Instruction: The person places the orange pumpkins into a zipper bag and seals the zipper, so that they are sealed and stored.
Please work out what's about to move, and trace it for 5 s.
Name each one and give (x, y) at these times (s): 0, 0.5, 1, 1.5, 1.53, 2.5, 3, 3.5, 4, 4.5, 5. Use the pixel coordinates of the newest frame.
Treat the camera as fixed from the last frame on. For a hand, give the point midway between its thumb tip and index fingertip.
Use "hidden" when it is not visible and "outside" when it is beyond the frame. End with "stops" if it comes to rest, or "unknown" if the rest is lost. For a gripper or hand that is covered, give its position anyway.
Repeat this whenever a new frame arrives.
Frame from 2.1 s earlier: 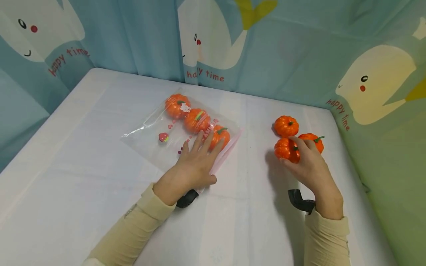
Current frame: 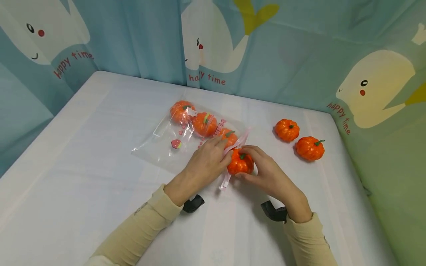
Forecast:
small orange pumpkin: (240, 163) (234, 163) (238, 159) (239, 161) (239, 162) (236, 159) (233, 160) (232, 159) (230, 158) (217, 151) (205, 145)
left hand: (229, 150) (228, 154) (231, 159) (229, 159) (229, 158) (228, 157) (227, 153) (230, 155) (226, 155) stops
right hand: (238, 164) (232, 164) (238, 160) (243, 160) (243, 159) (242, 160) (240, 161) (234, 161) (233, 172) (224, 174) (222, 173)

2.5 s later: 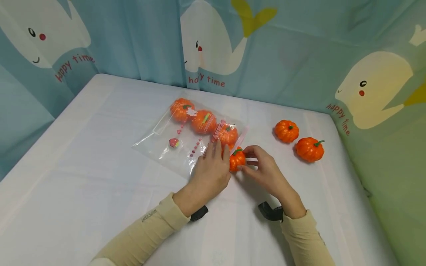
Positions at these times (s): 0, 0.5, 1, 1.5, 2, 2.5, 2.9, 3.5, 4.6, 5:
clear zipper bag: (191, 142) (190, 139) (191, 141) (190, 139) (190, 138) (189, 139) (190, 138) (188, 139) (191, 151) (191, 152)
small orange pumpkin: (236, 160) (232, 161) (231, 160) (229, 159) (216, 152) (204, 146) (204, 146) (215, 153) (221, 157) (219, 162)
left hand: (227, 158) (226, 154) (229, 156) (226, 156) (226, 152) (226, 153) (228, 152) (219, 142) (231, 151) unknown
right hand: (241, 161) (239, 162) (234, 162) (233, 173) (224, 175) (222, 174) (222, 171) (222, 170) (238, 166) (270, 150)

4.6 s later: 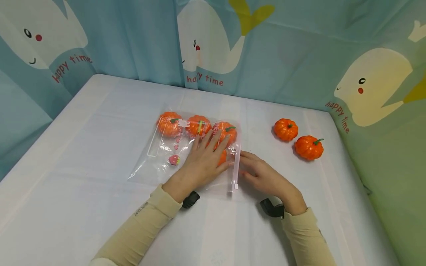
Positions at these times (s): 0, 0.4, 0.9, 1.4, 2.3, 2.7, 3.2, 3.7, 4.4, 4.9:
small orange pumpkin: (309, 147) (309, 147) (308, 147) (304, 147) (294, 149) (286, 148) (261, 148) (243, 156) (232, 165) (231, 166)
right hand: (237, 165) (269, 149) (315, 144) (315, 145) (301, 148) (291, 147) (267, 150) (245, 158) (238, 166) (247, 172)

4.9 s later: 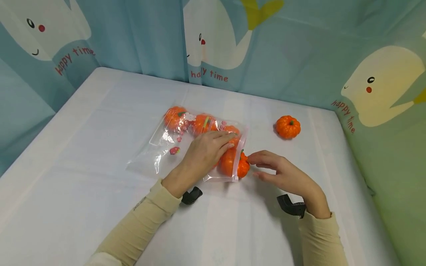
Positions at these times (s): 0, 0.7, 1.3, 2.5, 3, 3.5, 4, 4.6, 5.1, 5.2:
small orange pumpkin: (234, 163) (224, 164) (216, 161) stops
small orange pumpkin: (288, 127) (288, 127) (288, 127) (288, 127) (286, 127) (285, 127) (280, 136) (275, 139) (268, 142) (264, 144)
left hand: (235, 141) (233, 140) (232, 139) (234, 146) (234, 149) (230, 150) (229, 148) (232, 144) (232, 140) (232, 139)
right hand: (251, 170) (244, 170) (240, 170) (278, 141) (285, 126) (282, 127) (280, 135) (274, 139) (266, 143) (263, 145)

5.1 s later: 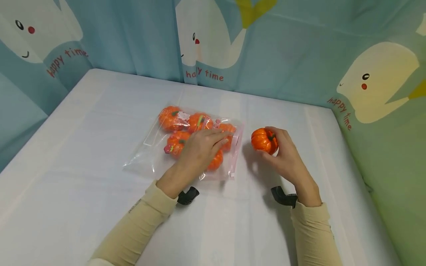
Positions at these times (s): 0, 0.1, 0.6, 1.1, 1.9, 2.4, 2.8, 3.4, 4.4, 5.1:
small orange pumpkin: (264, 141) (261, 143) (243, 162) (232, 162) (217, 161) stops
left hand: (228, 139) (228, 138) (229, 138) (229, 139) (230, 141) (230, 141) (231, 141) (232, 143) (228, 190) (226, 178)
right hand: (263, 142) (260, 144) (238, 162) (236, 161) (230, 163) (234, 171) (233, 172) (232, 174) (238, 185) (235, 175)

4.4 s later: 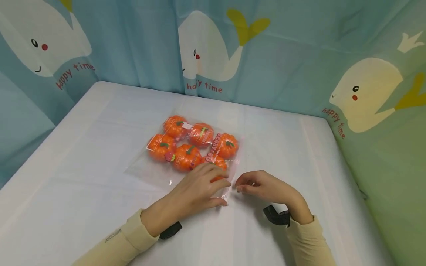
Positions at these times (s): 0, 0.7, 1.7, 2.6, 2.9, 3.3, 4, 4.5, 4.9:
clear zipper bag: (186, 154) (188, 153) (191, 153) (192, 154) (191, 154) (191, 154) (194, 155) (198, 158) (198, 157)
left hand: (227, 195) (225, 183) (231, 184) (232, 188) (232, 187) (230, 189) (234, 197) (240, 176) (240, 168)
right hand: (237, 190) (234, 181) (233, 186) (234, 190) (234, 191) (234, 184) (238, 170) (242, 174) (241, 179)

